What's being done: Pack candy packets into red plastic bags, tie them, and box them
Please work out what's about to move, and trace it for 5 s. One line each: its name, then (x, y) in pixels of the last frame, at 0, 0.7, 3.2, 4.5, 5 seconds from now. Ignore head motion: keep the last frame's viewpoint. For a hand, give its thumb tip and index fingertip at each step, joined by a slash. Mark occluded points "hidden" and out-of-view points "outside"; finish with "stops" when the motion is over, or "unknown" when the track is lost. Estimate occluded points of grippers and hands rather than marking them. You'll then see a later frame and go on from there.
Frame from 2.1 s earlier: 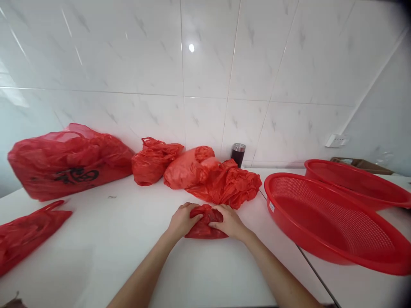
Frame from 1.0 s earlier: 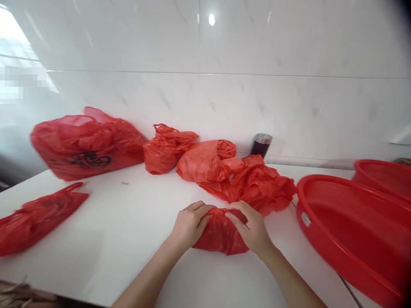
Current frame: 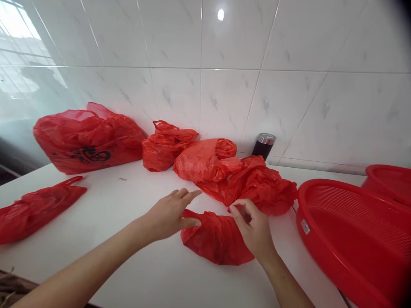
small red plastic bag: (217, 239) (57, 214) hidden (45, 229) (45, 229)
small red plastic bag: hidden hidden (282, 194) (209, 253) (197, 234)
left hand: (202, 223)/(205, 196) (79, 194)/(77, 201) (269, 214)/(254, 182) (209, 211)/(208, 208) unknown

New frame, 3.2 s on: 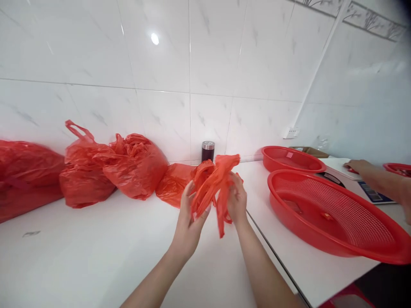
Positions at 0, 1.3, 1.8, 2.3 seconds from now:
small red plastic bag: (213, 187) (162, 262) (151, 252) (146, 252)
left hand: (206, 205)/(194, 183) (157, 222)/(159, 220) unknown

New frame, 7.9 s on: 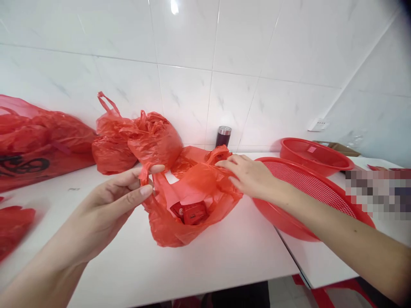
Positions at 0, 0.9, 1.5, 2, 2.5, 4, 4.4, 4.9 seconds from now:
small red plastic bag: (191, 201) hidden (156, 207) (178, 212) (180, 211) (177, 206) (187, 205) (126, 210)
right hand: (232, 175)/(215, 167) (172, 143)/(180, 141) (179, 173)/(176, 173) (177, 175)/(170, 181) (214, 186)/(214, 192) (198, 192)/(208, 198) (202, 189)/(209, 196) (210, 183)/(213, 185)

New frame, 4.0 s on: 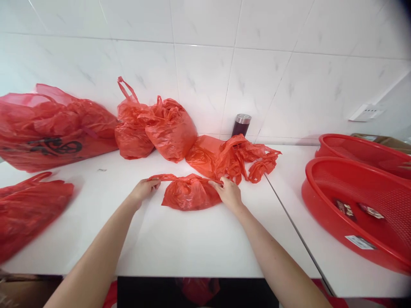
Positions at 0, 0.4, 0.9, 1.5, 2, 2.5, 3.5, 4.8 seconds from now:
small red plastic bag: (191, 193) (201, 193) (143, 192) (63, 210) stops
small red plastic bag: (262, 167) (262, 167) (262, 167) (259, 165) (245, 173) (195, 179) (215, 209) (201, 206)
left hand: (160, 180)/(159, 189) (187, 178)/(190, 172) (150, 176)/(147, 179) (120, 201)/(117, 204) (185, 188)/(187, 180) (185, 176)/(185, 180) (195, 204)/(179, 181) (194, 204)/(198, 203)
right hand: (211, 182)/(221, 189) (216, 178)/(222, 186) (225, 174)/(228, 176) (247, 175)/(249, 172) (253, 176)/(249, 174) (276, 173)/(276, 173) (230, 178)/(236, 171) (235, 224)/(210, 217)

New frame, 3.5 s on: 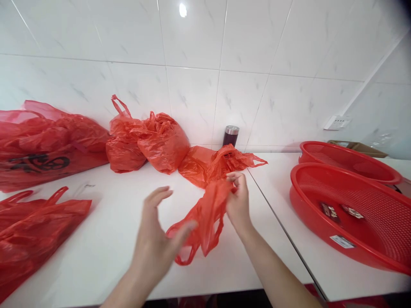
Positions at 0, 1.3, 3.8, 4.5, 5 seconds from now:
small red plastic bag: (205, 218) (194, 217) (223, 232) (224, 227) (214, 224)
handful of red candy packets: (341, 212) (341, 212) (283, 209) (229, 217) (222, 220)
red perforated plastic basket: (357, 217) (357, 217) (320, 200) (329, 197) (329, 197)
left hand: (187, 215)/(171, 192) (186, 216)/(191, 214) (187, 228)/(187, 212) (199, 220)/(192, 202) (176, 227)/(172, 231)
right hand: (221, 187)/(226, 180) (229, 233)/(204, 228) (282, 218)/(275, 201) (234, 231)/(222, 206) (255, 220)/(241, 200)

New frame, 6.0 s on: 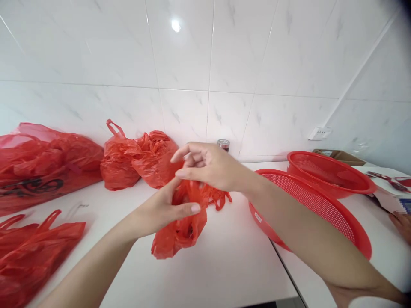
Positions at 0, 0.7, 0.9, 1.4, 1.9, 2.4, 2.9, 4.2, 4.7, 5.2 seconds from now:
small red plastic bag: (180, 227) (178, 226) (179, 222) (183, 241) (183, 229) (188, 226) (190, 230) (189, 230) (180, 230) (185, 227)
left hand: (196, 205)/(197, 189) (185, 207)/(189, 212) (168, 210)/(179, 210) (159, 214)/(171, 218) (167, 210)/(173, 212) (174, 209)/(170, 208) (168, 211)/(175, 218) (167, 218)/(173, 212) (153, 221)/(156, 222) (162, 209)/(167, 215)
right hand: (179, 174)/(175, 165) (188, 192)/(182, 186) (185, 189)/(177, 188) (202, 204)/(204, 213) (188, 219)/(191, 215) (197, 211)/(199, 209) (201, 212)/(204, 203) (202, 214)/(202, 211) (195, 213)/(206, 215) (206, 203)/(210, 208)

